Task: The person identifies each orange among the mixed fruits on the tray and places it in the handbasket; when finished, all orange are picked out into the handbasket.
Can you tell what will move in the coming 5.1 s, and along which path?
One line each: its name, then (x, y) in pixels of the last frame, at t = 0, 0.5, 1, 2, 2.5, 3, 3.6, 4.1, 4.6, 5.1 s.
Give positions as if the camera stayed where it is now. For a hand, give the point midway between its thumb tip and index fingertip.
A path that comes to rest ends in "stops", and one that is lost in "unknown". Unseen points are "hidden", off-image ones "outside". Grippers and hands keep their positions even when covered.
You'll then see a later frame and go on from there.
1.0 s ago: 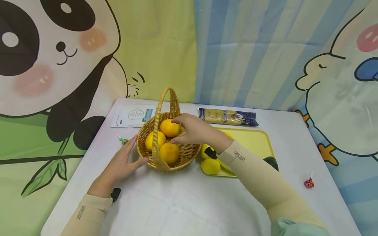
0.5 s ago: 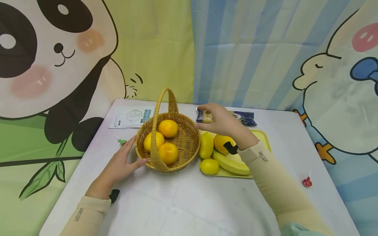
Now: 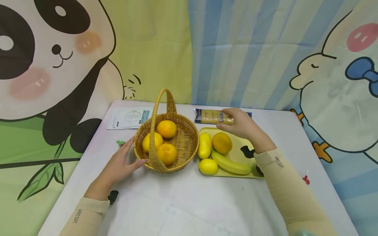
orange: (222, 143) (222, 143) (221, 142) (223, 142) (223, 139) (220, 132) (213, 125) (203, 121) (188, 123) (179, 129)
right hand: (218, 118) (221, 128) (219, 136) (220, 139) (220, 135) (217, 128) (208, 122) (198, 120) (184, 122) (175, 129)

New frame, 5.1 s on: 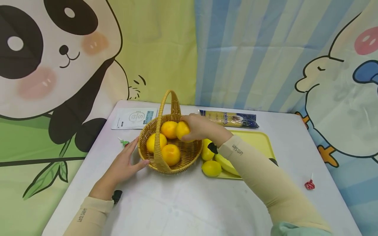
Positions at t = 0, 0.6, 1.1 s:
orange: (184, 130) (182, 139) (183, 142)
right hand: (179, 130) (178, 139) (180, 144)

